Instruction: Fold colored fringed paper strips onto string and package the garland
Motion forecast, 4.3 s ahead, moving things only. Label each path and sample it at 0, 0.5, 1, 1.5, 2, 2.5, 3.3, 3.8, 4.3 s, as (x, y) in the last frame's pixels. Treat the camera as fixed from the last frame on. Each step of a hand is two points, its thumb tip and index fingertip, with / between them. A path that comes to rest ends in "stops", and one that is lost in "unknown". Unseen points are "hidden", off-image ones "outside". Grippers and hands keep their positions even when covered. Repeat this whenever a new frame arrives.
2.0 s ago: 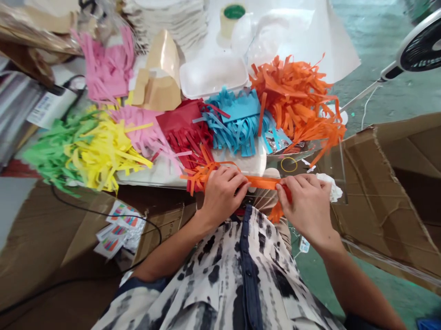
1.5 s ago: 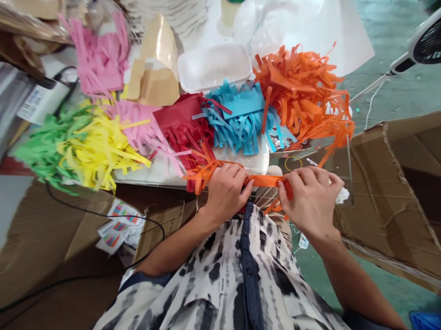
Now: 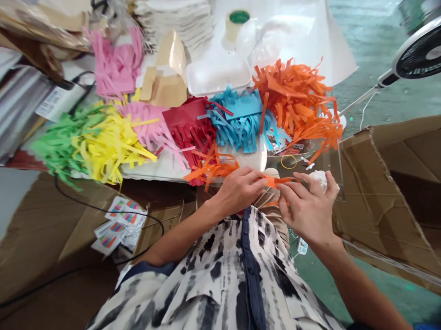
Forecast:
orange fringed paper strip: (271, 182) (265, 184) (264, 183) (256, 181) (267, 183) (262, 181) (262, 196) (273, 206) (262, 202)
left hand: (268, 191)/(269, 186) (256, 188)/(254, 184) (254, 176)/(249, 176) (234, 177)/(241, 181) (261, 180)/(258, 181) (254, 175)/(250, 175) (258, 195)/(260, 195) (283, 201)/(280, 199) (286, 182)/(275, 184)
right hand: (280, 194)/(276, 186) (281, 189)/(280, 189) (278, 186)/(281, 188) (285, 196)/(276, 190) (276, 189)/(275, 187) (275, 184)/(279, 184) (273, 194)/(265, 193) (294, 187)/(290, 184) (282, 169)/(285, 172)

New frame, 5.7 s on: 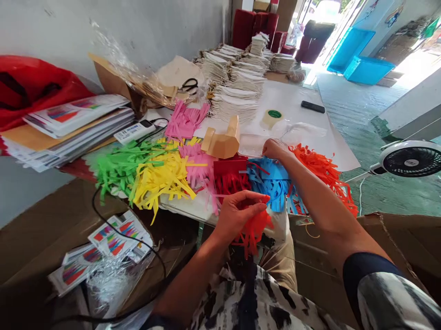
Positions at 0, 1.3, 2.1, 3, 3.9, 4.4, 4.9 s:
orange fringed paper strip: (254, 225) (275, 238) (283, 250) (285, 253) (321, 248) (352, 203) (332, 204)
left hand: (270, 207)/(266, 200) (293, 237)/(293, 236) (303, 250)/(302, 250) (312, 253)/(302, 233) (333, 255)/(323, 261) (309, 229)/(308, 233) (273, 176)/(274, 179)
right hand: (263, 157)/(263, 152) (294, 234)/(292, 232) (306, 249)/(304, 247) (320, 248)/(317, 248) (340, 250)/(332, 251) (354, 206)/(344, 197) (325, 203)/(316, 199)

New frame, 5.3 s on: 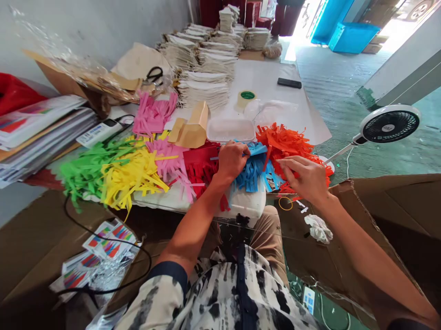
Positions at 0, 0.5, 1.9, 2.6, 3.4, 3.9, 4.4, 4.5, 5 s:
blue fringed paper strip: (254, 156) (243, 153) (252, 131) (261, 129) (337, 147) (290, 214) (286, 217) (284, 221) (294, 245)
left hand: (247, 155)/(250, 155) (234, 148)/(233, 141) (242, 154)/(234, 144) (253, 154)/(250, 148) (259, 145)/(264, 146) (312, 192)/(300, 182) (307, 194)/(294, 194) (308, 199)/(296, 199) (328, 243)/(302, 227)
right hand: (283, 166)/(274, 163) (252, 149)/(248, 148) (265, 105)/(261, 107) (271, 95)/(271, 98) (378, 137)/(376, 139) (332, 196)/(325, 194) (325, 205)/(317, 204) (323, 208)/(314, 207) (326, 241)/(301, 230)

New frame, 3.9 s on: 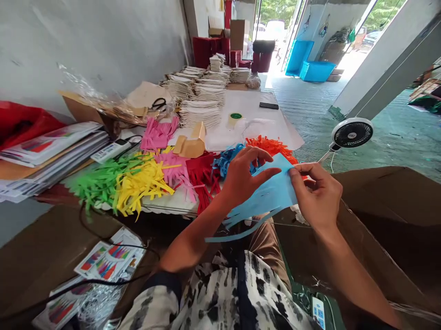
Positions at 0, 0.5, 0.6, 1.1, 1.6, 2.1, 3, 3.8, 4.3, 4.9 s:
blue fringed paper strip: (270, 191) (270, 196) (269, 200) (277, 215) (254, 204) (258, 204) (254, 206) (255, 202) (264, 208) (251, 203)
left hand: (279, 169)/(271, 164) (278, 173)/(271, 176) (280, 177)/(272, 179) (292, 199)/(278, 196) (248, 186)/(246, 179) (256, 216)/(260, 207) (245, 199)/(241, 201) (255, 205)/(259, 199) (265, 228)/(268, 212) (233, 194)/(232, 194)
right hand: (292, 170)/(289, 171) (292, 180)/(289, 183) (291, 183)/(288, 186) (296, 205)/(282, 206) (269, 197)/(273, 194) (264, 209)/(266, 194) (266, 206)/(270, 211) (265, 207)/(268, 211) (301, 214)/(290, 204) (269, 223)/(262, 213)

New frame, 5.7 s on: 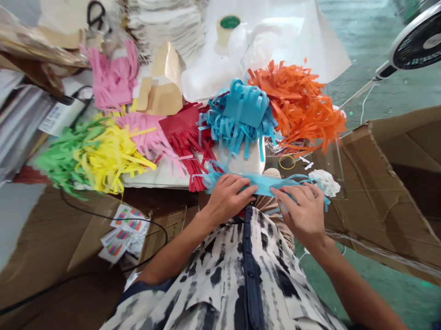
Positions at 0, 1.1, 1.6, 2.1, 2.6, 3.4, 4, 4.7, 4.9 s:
left hand: (254, 197)/(257, 188) (250, 175)/(252, 167) (237, 180)/(244, 180) (261, 182)/(258, 183) (257, 173)/(248, 173) (254, 182)/(264, 183) (255, 195)/(256, 192) (255, 187)/(250, 185) (254, 185)/(250, 183)
right hand: (280, 199)/(272, 191) (279, 180)/(286, 174) (282, 195)/(278, 190) (278, 186)/(279, 185) (276, 181)/(281, 183) (281, 191)/(273, 184) (278, 196)/(271, 195) (278, 192)/(279, 193) (276, 191)/(280, 193)

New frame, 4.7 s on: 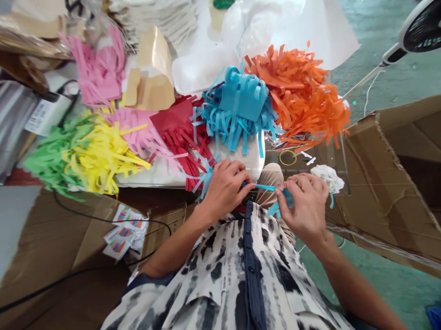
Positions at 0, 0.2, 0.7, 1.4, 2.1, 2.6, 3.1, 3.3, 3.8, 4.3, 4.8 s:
blue fringed paper strip: (265, 187) (263, 187) (268, 187) (264, 193) (260, 195) (250, 204) (246, 192) (240, 188) (192, 184) (155, 170) (166, 190)
left hand: (254, 184)/(249, 183) (253, 182)/(248, 181) (254, 192)/(264, 187) (260, 196)/(260, 195) (276, 184)/(272, 194) (281, 198)/(273, 187) (279, 167)/(266, 164) (272, 157)/(259, 152) (184, 141)/(191, 151) (164, 144)/(165, 142) (170, 146)/(176, 147)
right hand: (278, 189)/(280, 190) (276, 188)/(280, 190) (279, 189)/(274, 187) (271, 196)/(266, 196) (293, 177)/(276, 176) (283, 175)/(276, 175) (272, 154)/(267, 153) (261, 144)/(259, 147) (220, 43)/(214, 50) (191, 82)/(195, 71) (165, 116)/(179, 115)

